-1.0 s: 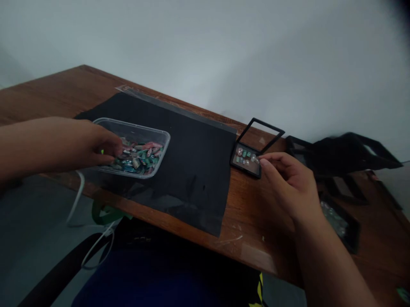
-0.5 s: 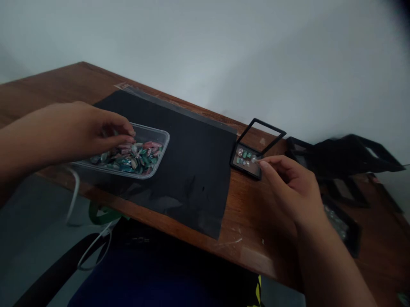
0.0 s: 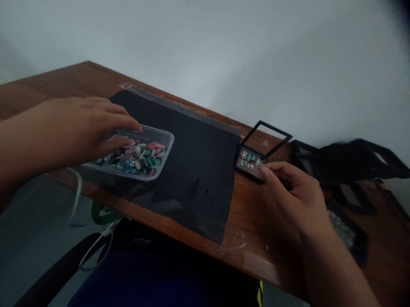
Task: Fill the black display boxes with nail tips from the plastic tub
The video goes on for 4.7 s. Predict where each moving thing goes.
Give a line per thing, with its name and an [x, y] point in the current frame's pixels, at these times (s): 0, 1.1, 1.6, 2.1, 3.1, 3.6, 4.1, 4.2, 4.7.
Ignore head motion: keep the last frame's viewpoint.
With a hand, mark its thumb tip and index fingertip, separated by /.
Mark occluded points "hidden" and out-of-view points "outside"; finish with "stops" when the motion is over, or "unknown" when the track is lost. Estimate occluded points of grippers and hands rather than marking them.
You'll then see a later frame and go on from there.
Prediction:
shiny teal-blue nail tip: hidden hidden [129, 140] [136, 140] [154, 140] [143, 128] [223, 188] [246, 192] [267, 170]
left hand: [129, 141]/[131, 130] [132, 134]/[128, 128] [124, 138]/[119, 142] unknown
right hand: [262, 169]/[259, 171] [257, 173]/[255, 174] [258, 172]/[256, 172] [258, 174]/[255, 174] [257, 175]/[254, 175] [254, 178]/[252, 175] [259, 199]/[254, 180] [272, 197]/[261, 180] [278, 174]/[274, 158]

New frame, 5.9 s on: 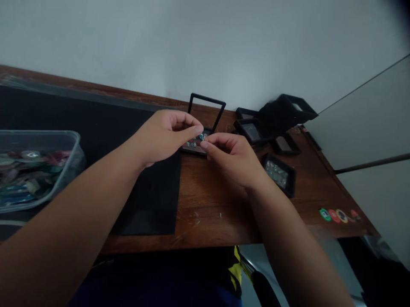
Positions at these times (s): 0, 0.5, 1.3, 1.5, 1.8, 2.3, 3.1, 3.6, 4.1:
shiny teal-blue nail tip: [201, 136] [203, 132] [203, 133] [202, 132] [186, 118] [184, 121] hidden hidden hidden
left hand: [203, 130]/[202, 132] [205, 127]/[203, 122] [202, 127]/[199, 123] [201, 124]/[199, 121] [182, 109]/[182, 108] [182, 114]/[182, 111] [180, 126]/[184, 124] [181, 142]/[189, 142] [184, 145]/[191, 147]
right hand: [194, 143]/[200, 150] [200, 137]/[202, 146] [198, 139]/[202, 152] [216, 124]/[212, 143] [227, 127]/[223, 131] [203, 145]/[197, 138] [205, 149]/[201, 147] [197, 149]/[193, 145] [201, 147]/[197, 147]

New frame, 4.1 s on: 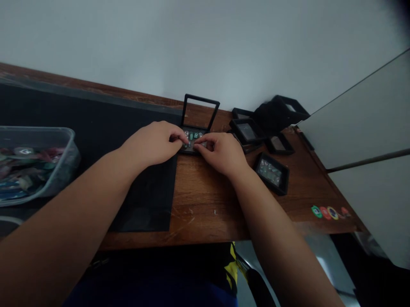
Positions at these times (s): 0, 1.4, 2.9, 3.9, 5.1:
left hand: [180, 143]/[187, 145] [179, 140]/[183, 141] [184, 126]/[185, 125] stops

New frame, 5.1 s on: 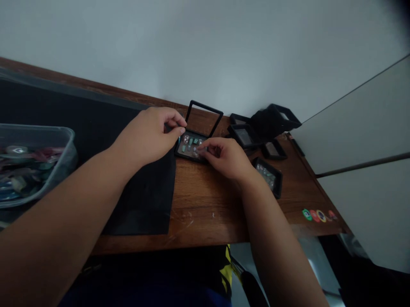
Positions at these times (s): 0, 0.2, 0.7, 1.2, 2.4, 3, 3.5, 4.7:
right hand: [202, 153]/[197, 151] [203, 154]/[193, 150] [200, 159]/[195, 158] [201, 160]/[202, 161] [210, 160]/[200, 160] [204, 159]/[201, 155] [207, 155]/[205, 150] [204, 150]/[207, 150]

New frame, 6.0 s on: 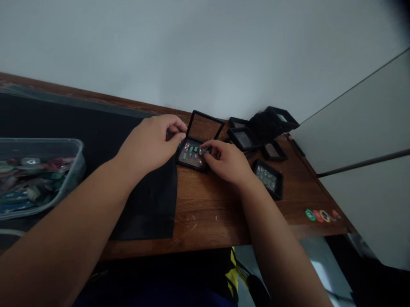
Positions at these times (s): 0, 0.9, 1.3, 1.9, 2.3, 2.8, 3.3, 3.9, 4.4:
left hand: [184, 135]/[185, 132] [183, 136]/[185, 133] [182, 137]/[185, 134] [183, 137]/[185, 133] [180, 132]/[183, 129] [181, 133]/[184, 130] [182, 134]/[184, 130] [182, 134]/[184, 130] [198, 145]/[199, 141]
right hand: [206, 155]/[200, 149] [198, 161]/[201, 163] [199, 158]/[204, 162] [200, 153]/[202, 157] [196, 158]/[195, 160] [206, 165]/[198, 163] [209, 164]/[201, 163] [201, 161]/[203, 157] [197, 162]/[199, 143]

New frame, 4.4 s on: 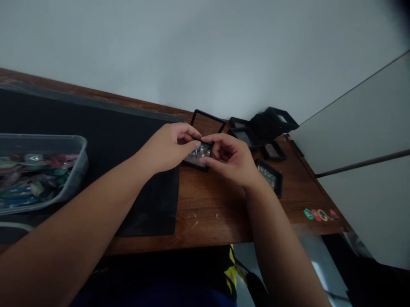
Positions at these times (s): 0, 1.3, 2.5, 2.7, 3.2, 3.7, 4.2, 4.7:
shiny teal-blue nail tip: [201, 145] [224, 137] [207, 159] stops
left hand: [200, 144]/[201, 140] [210, 167]/[208, 162] [207, 143]/[202, 133] [204, 145]/[202, 136] [214, 170]/[210, 170] [212, 160]/[210, 158] [201, 148]/[200, 147] [205, 153]/[203, 151]
right hand: [199, 160]/[201, 142] [216, 143]/[222, 133] [201, 168]/[204, 158] [206, 159]/[208, 153] [214, 157]/[207, 155] [209, 154]/[206, 153] [206, 154]/[204, 152] [210, 153]/[209, 154]

